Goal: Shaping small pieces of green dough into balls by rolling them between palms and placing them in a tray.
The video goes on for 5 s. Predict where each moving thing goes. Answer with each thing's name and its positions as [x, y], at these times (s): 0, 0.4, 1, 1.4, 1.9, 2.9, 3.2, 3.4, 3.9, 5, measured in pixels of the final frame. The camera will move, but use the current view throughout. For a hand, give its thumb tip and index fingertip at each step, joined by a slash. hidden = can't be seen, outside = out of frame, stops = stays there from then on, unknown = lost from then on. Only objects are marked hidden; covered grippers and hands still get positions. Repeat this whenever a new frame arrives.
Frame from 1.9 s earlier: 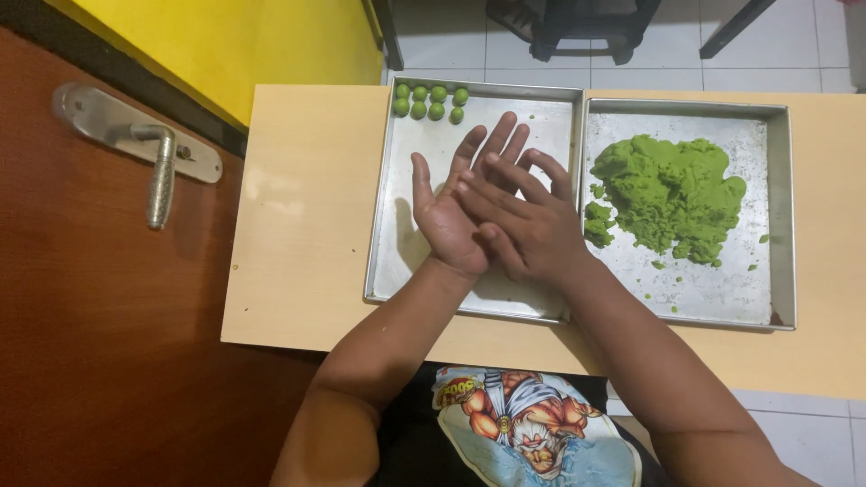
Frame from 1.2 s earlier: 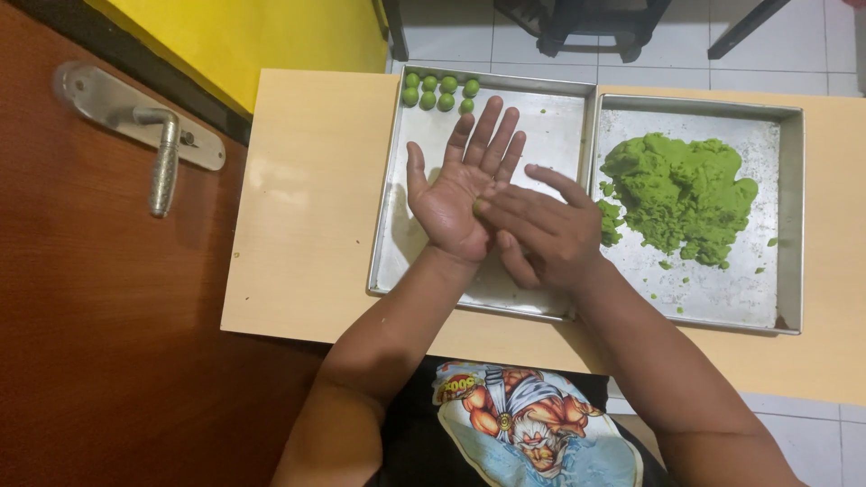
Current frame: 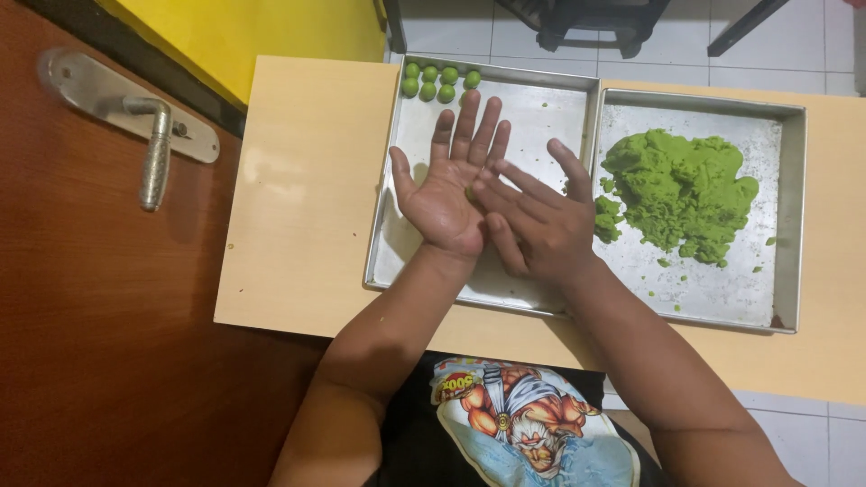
small green dough ball: [471, 193] [477, 192] [470, 207] [466, 216] [469, 211] [475, 200] [476, 201] [477, 202] [473, 208] hidden
left hand: [391, 150]/[447, 116] [400, 150]/[459, 118] [430, 144]/[500, 121] [407, 138]/[474, 105] [437, 143]/[519, 116] [424, 145]/[512, 110] [438, 152]/[531, 121] [421, 146]/[508, 112] [418, 146]/[499, 111] [424, 149]/[486, 121]
right hand: [495, 218]/[471, 188] [508, 208]/[479, 178] [473, 267]/[441, 220] [502, 281]/[465, 250] [475, 274]/[441, 241] [503, 231]/[472, 186] [488, 251]/[454, 211] [512, 226]/[479, 193] [511, 237]/[476, 206] [493, 263]/[465, 231]

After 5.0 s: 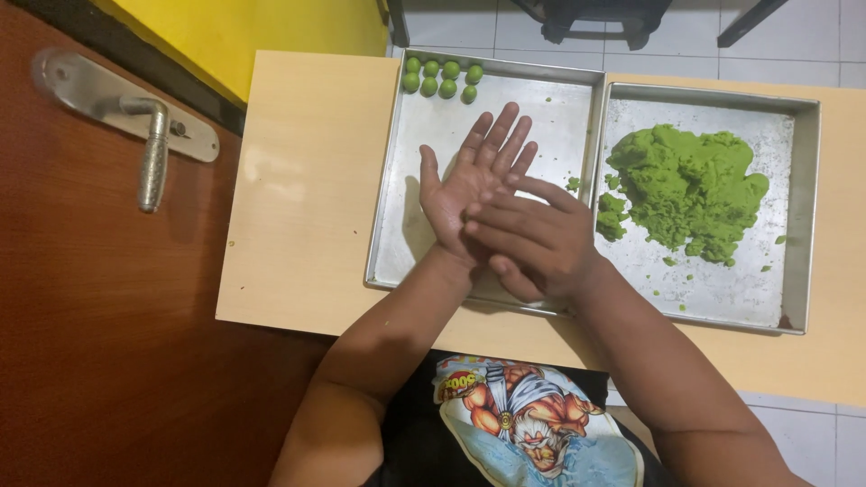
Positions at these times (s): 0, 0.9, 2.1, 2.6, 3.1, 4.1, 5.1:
right hand: [494, 263]/[465, 230] [475, 278]/[444, 237] [506, 248]/[481, 222] [505, 270]/[467, 241] [501, 266]/[468, 239] [508, 245]/[461, 211] [502, 238]/[457, 191]

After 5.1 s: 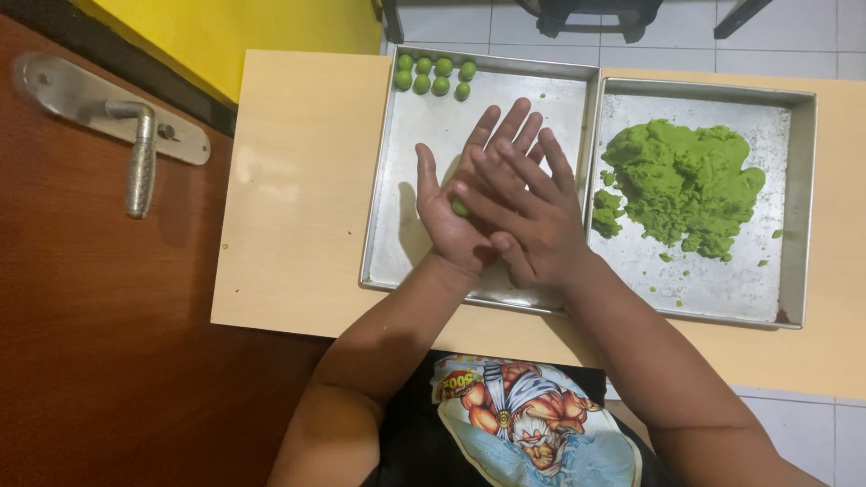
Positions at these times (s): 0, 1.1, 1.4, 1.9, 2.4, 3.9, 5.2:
small green dough ball: [460, 207] [497, 202] [505, 192] [518, 175] [590, 133] [482, 76] [482, 76]
left hand: [416, 145]/[494, 106] [421, 142]/[495, 117] [565, 287]/[613, 260] [814, 445]/[847, 381] [487, 131]/[480, 89] [378, 161]/[380, 157] [374, 159]/[372, 147]
right hand: [496, 238]/[450, 191] [499, 211]/[493, 186] [541, 182]/[576, 144] [527, 185]/[522, 168] [593, 142]/[601, 127] [505, 94]/[506, 59] [680, 247]/[717, 237]

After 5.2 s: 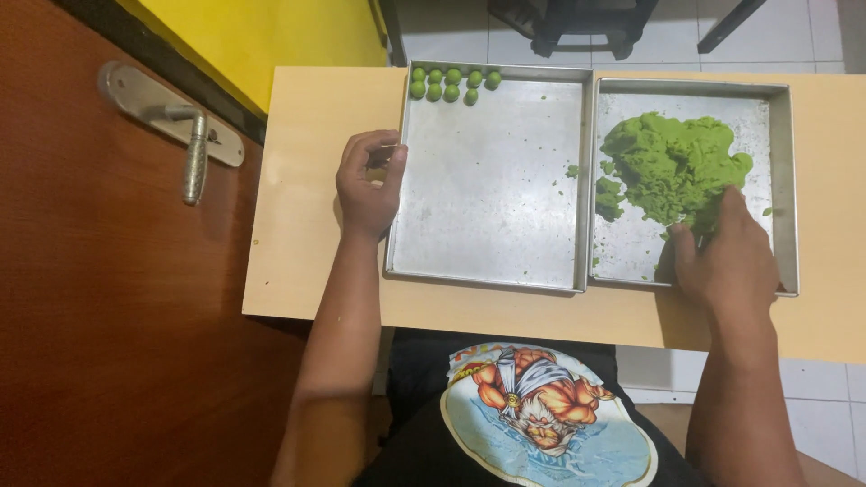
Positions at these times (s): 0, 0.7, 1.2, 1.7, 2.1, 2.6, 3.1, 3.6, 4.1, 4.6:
green dough piece: hidden [734, 236] [721, 239] [717, 242] [616, 150] [521, 151] [510, 146] [517, 153] [511, 153] [510, 161]
left hand: [399, 152]/[397, 142] [393, 150]/[390, 144] [393, 151]/[392, 146] [372, 142]/[378, 138] [539, 177]/[532, 124] [533, 170]/[526, 137] [522, 155]/[513, 137] [530, 164]/[518, 145] [524, 163]/[517, 147] [519, 176]/[517, 162]
right hand: [681, 225]/[715, 214] [715, 229]/[730, 209] [709, 244]/[722, 232] [709, 246]/[723, 245] [613, 157]/[630, 147] [534, 154]/[527, 144] [516, 174]/[516, 131] [524, 168]/[523, 140] [521, 171]/[517, 153] [518, 176]/[518, 164]

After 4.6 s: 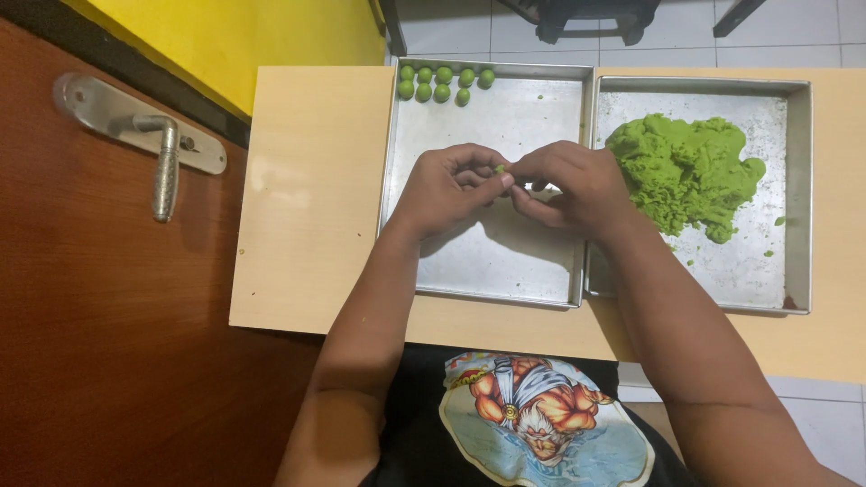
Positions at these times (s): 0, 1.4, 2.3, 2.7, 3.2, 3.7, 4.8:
green dough piece: [499, 170] [493, 161] [481, 151] [478, 146] [505, 169] [495, 156] hidden
rough green dough lump: hidden hidden hidden [516, 170] [542, 173] [569, 176] [701, 279]
left hand: [510, 187]/[508, 170] [512, 172]/[510, 167] [501, 159]/[494, 144] [495, 153]/[494, 137] [510, 153]/[518, 145] [503, 159]/[510, 156] [479, 157]/[504, 105]
right hand: [508, 187]/[508, 175] [517, 180]/[512, 164] [514, 193]/[513, 192] [520, 181]/[514, 158] [517, 177]/[512, 157] [532, 166]/[533, 155] [490, 154]/[481, 85]

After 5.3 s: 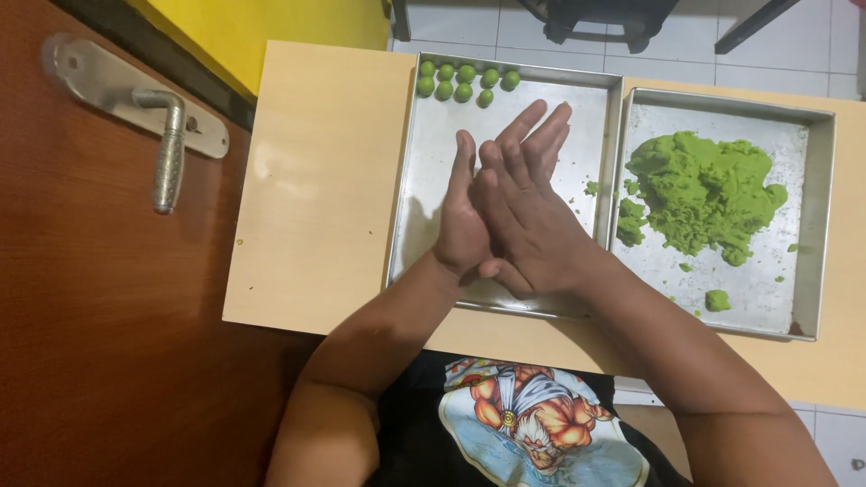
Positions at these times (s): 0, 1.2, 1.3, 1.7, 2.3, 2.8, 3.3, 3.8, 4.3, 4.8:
green dough piece: hidden hidden hidden hidden hidden hidden hidden [521, 197] [508, 202] [501, 210]
left hand: [462, 133]/[543, 96] [551, 215]/[574, 145] [569, 177]/[584, 148] [480, 100]/[534, 81] [480, 124]/[565, 94] [484, 128]/[563, 98] [442, 127]/[518, 81] [449, 132]/[538, 86] [428, 128]/[510, 73] [419, 126]/[489, 69]
right hand: [478, 274]/[475, 172] [522, 243]/[516, 135] [526, 230]/[533, 126] [532, 252]/[506, 173] [530, 246]/[506, 170] [547, 235]/[518, 169] [555, 245]/[513, 201] [563, 231]/[523, 185] [551, 243]/[514, 203] [545, 260]/[506, 227]

